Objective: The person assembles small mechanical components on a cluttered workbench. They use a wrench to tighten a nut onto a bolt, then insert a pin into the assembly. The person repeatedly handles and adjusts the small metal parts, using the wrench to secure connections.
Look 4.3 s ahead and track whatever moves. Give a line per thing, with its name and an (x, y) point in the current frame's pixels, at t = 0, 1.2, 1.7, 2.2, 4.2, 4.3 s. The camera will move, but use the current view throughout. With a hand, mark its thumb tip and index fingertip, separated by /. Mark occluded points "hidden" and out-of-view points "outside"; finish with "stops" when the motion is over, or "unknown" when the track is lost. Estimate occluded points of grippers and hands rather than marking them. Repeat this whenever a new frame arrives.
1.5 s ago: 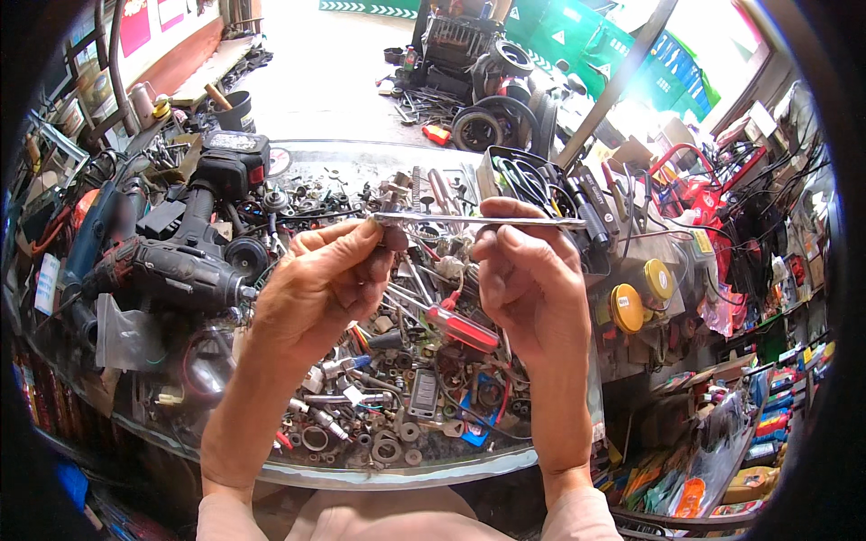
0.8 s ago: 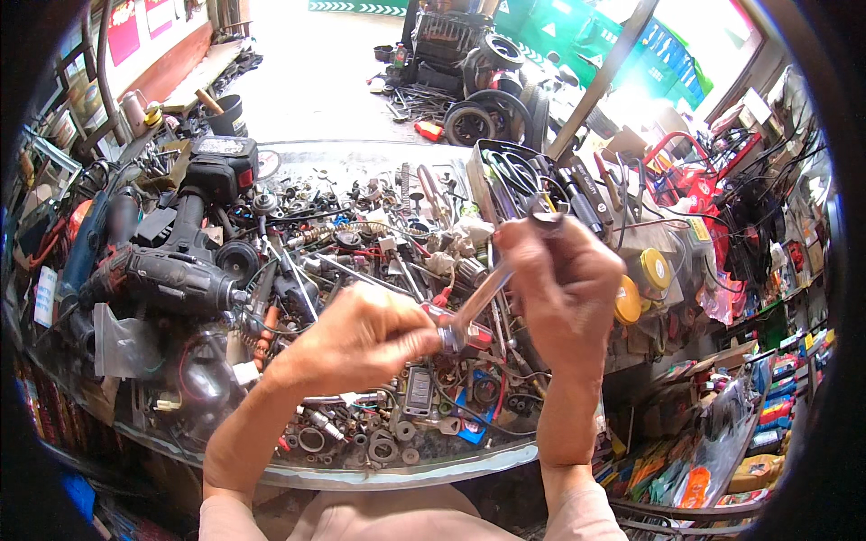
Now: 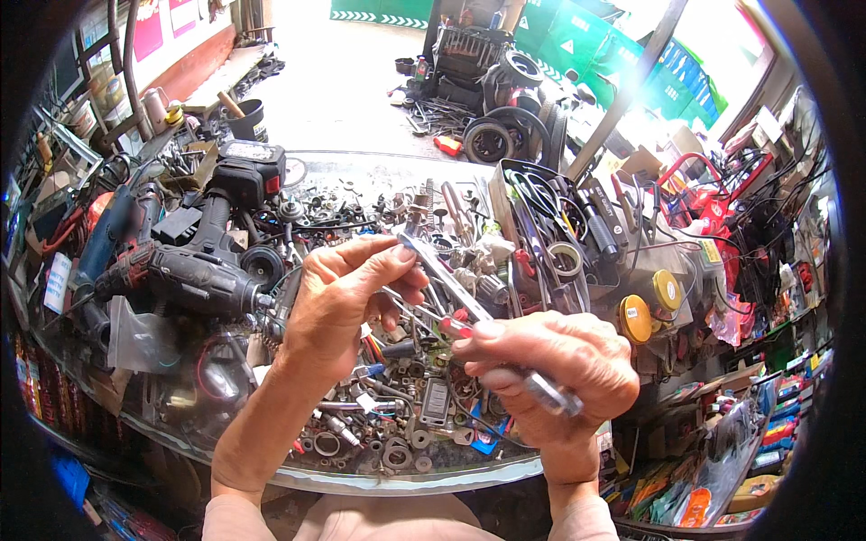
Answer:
silver open-end wrench: (476, 311) (495, 262) (496, 308) (443, 292) (459, 293) (455, 288)
small bolt assembly with nut and sleeve: (407, 239) (434, 280) (469, 391) (401, 258) (407, 297) (399, 277)
left hand: (403, 254)/(417, 256) (415, 299)/(434, 293) (438, 404)/(452, 387) (397, 264)/(411, 273) (387, 299)/(382, 306) (382, 284)/(381, 292)
right hand: (494, 363)/(479, 329) (549, 229)/(536, 227) (522, 258)/(508, 256) (431, 354)/(435, 293) (471, 302)/(471, 275) (463, 304)/(463, 272)

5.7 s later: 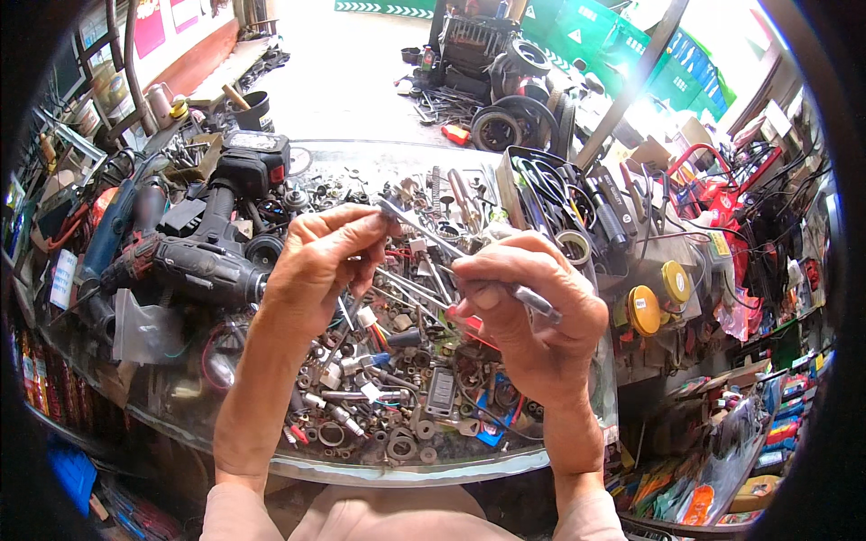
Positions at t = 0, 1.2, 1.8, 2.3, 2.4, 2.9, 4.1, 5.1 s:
silver open-end wrench: (463, 257) (466, 246) (493, 297) (428, 256) (439, 245) (582, 272) (525, 266) (518, 271)
small bolt assembly with nut and sleeve: (391, 211) (370, 186) (437, 356) (351, 181) (341, 194) (361, 177) (448, 274) (448, 272)
left hand: (377, 218)/(394, 227) (339, 201)/(368, 212) (407, 344)/(394, 350) (318, 197)/(332, 227) (305, 204)/(323, 235) (334, 195)/(366, 208) (432, 290)/(431, 279) (433, 286)/(428, 278)
right hand: (463, 300)/(467, 266) (486, 285)/(495, 256) (507, 286)/(509, 267) (461, 327)/(455, 288) (513, 297)/(492, 269) (632, 250)/(602, 251) (471, 273)/(484, 283) (471, 267)/(477, 285)

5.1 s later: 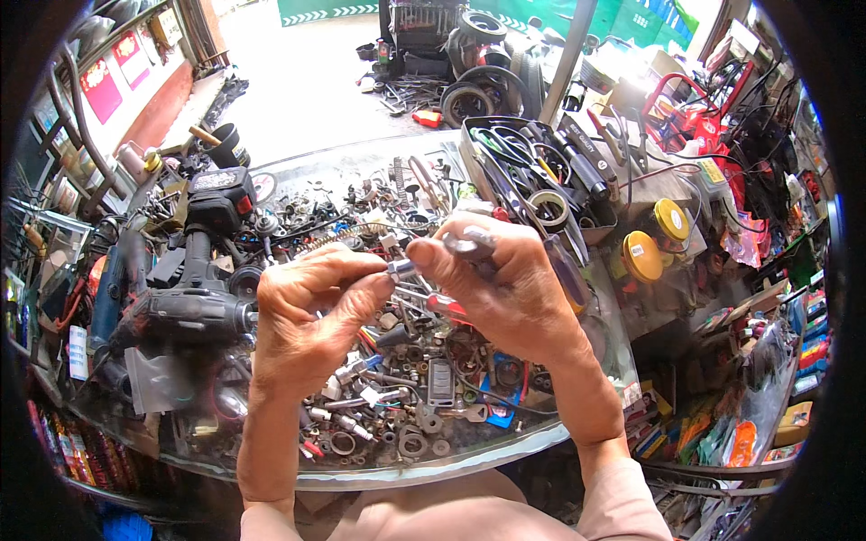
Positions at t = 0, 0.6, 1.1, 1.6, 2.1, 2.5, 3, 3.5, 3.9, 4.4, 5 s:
silver open-end wrench: (474, 250) (474, 238) (473, 259) (497, 246) (498, 243) (499, 257) (508, 251) (512, 247) (515, 246) (505, 251) (510, 245)
small bolt assembly with nut and sleeve: (401, 268) (367, 248) (398, 274) (418, 277) (412, 266) (398, 273) (393, 268) stops
left hand: (388, 284)/(384, 277) (363, 259)/(375, 241) (404, 285)/(399, 267) (414, 282)/(409, 269) (380, 267)/(393, 279) (407, 292)/(400, 255) (400, 289)/(393, 251) (397, 281)/(391, 249) stops
right hand: (419, 259)/(435, 274) (417, 240)/(393, 251) (404, 275)/(418, 263) (435, 259)/(438, 273) (439, 246)/(440, 279) (429, 258)/(436, 273) (435, 249)/(443, 264) (429, 259)/(435, 266) (427, 259)/(428, 254) (426, 257)/(429, 263) (426, 259)/(430, 266)

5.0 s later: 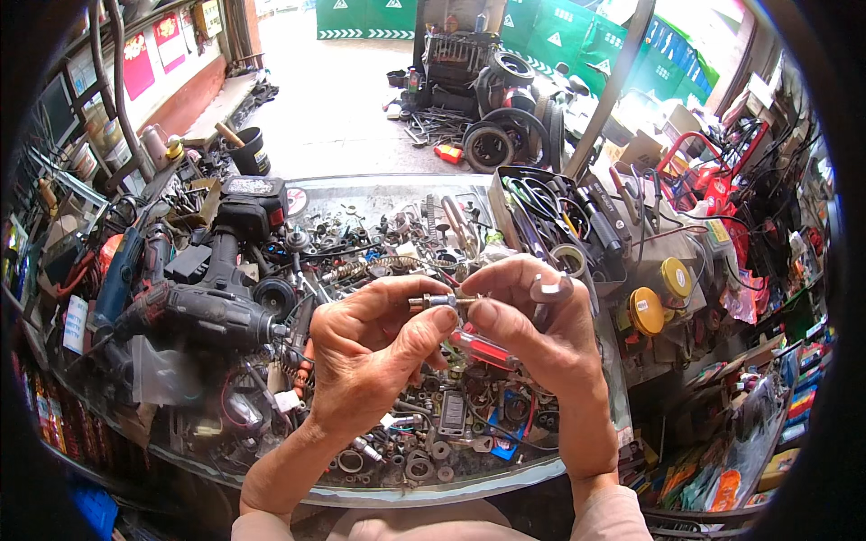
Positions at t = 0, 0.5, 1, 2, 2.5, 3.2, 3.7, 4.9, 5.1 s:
silver open-end wrench: (548, 295) (548, 298) (535, 304) (492, 308) (501, 309) (520, 310) (524, 304) (526, 294) (519, 293)
small bolt assembly with nut and sleeve: (440, 302) (442, 302) (442, 304) (436, 306) (445, 284) (440, 297) (445, 292) stops
left hand: (447, 316)/(442, 291) (451, 316)/(445, 290) (450, 317)/(447, 293) (455, 327)/(450, 279) (439, 310)/(433, 271) (447, 321)/(433, 279) (446, 316)/(417, 253) (429, 300)/(428, 280) (430, 304)/(428, 277)
right hand: (477, 299)/(475, 306) (478, 298)/(476, 310) (476, 297)/(473, 318) (469, 290)/(456, 320) (470, 296)/(450, 313) (469, 299)/(457, 320) (477, 295)/(460, 325) (474, 288)/(476, 305) (466, 289)/(466, 300)

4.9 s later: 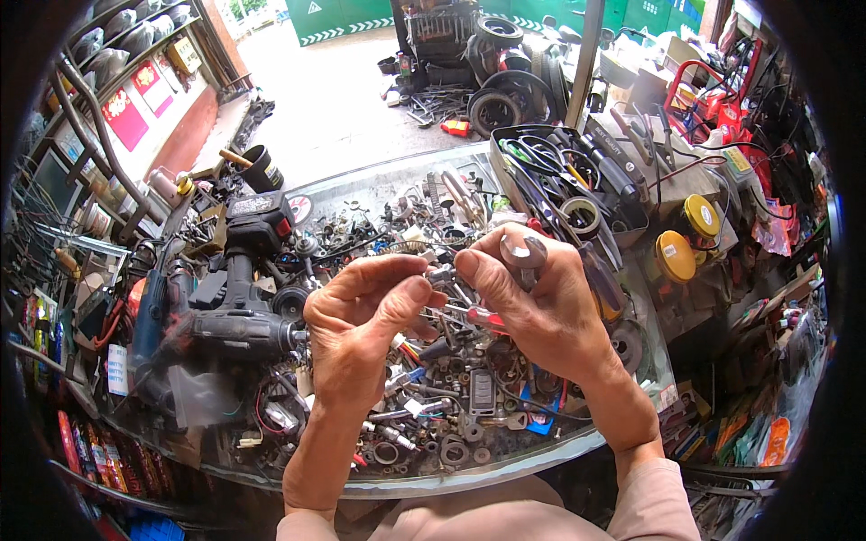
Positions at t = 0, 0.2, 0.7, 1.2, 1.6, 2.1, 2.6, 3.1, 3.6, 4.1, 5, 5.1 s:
silver open-end wrench: (522, 261) (515, 261) (525, 260) (511, 275) (517, 263) (523, 273) (509, 267) (541, 272) (546, 270) (523, 273) (545, 281) (545, 281)
small bolt assembly with nut and sleeve: (438, 276) (433, 271) (426, 266) (444, 285) (441, 278) (442, 281) (432, 281) (449, 275) (457, 285) (469, 273) (409, 239) (411, 241)
left hand: (419, 284)/(418, 263) (421, 289)/(416, 261) (397, 271)/(398, 257) (429, 298)/(426, 278) (436, 293)/(432, 260) (425, 291)/(427, 271) (448, 301)/(427, 264) (439, 294)/(442, 277) (437, 297)/(447, 277) (432, 300)/(445, 285) (383, 275)/(394, 262) (387, 277)/(397, 263)
right hand: (462, 265)/(474, 281) (453, 267)/(462, 277) (459, 277)/(461, 266) (454, 278)/(472, 300) (448, 280)/(459, 273) (459, 270)/(468, 282) (454, 269)/(457, 294) (469, 269)/(465, 268) (472, 272)/(465, 251) (440, 298)/(459, 265) (460, 295)/(438, 265) (460, 291)/(438, 261)

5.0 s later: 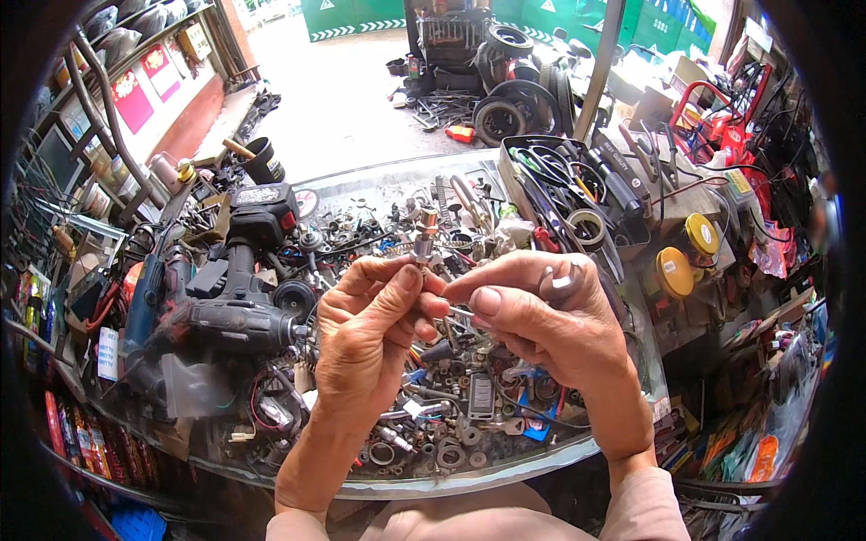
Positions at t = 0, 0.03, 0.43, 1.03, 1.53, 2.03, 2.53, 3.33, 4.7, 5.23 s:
silver open-end wrench: (558, 287) (557, 287) (560, 294) (546, 283) (542, 291) (543, 287) (539, 284) (534, 290) (525, 300) (536, 286)
small bolt assembly with nut and sleeve: (425, 239) (426, 241) (413, 246) (464, 268) (467, 267) (470, 265) (468, 263) (462, 270) hidden (455, 276)
left hand: (397, 273)/(408, 261) (401, 275)/(411, 263) (401, 275)/(404, 260) (440, 295)/(441, 280) (446, 297)/(432, 277) (460, 302)/(451, 290) (454, 289)/(448, 291) (461, 299)/(454, 287) (445, 293)/(451, 279) (438, 290)/(436, 276)
right hand: (476, 297)/(452, 266) (476, 293)/(453, 262) (477, 300)/(452, 271) (475, 280)/(465, 263) (473, 281)/(468, 273) (476, 278)/(475, 274) (474, 266)/(475, 271) (469, 268)/(471, 268) (460, 284)/(472, 282) (470, 268)/(476, 277)

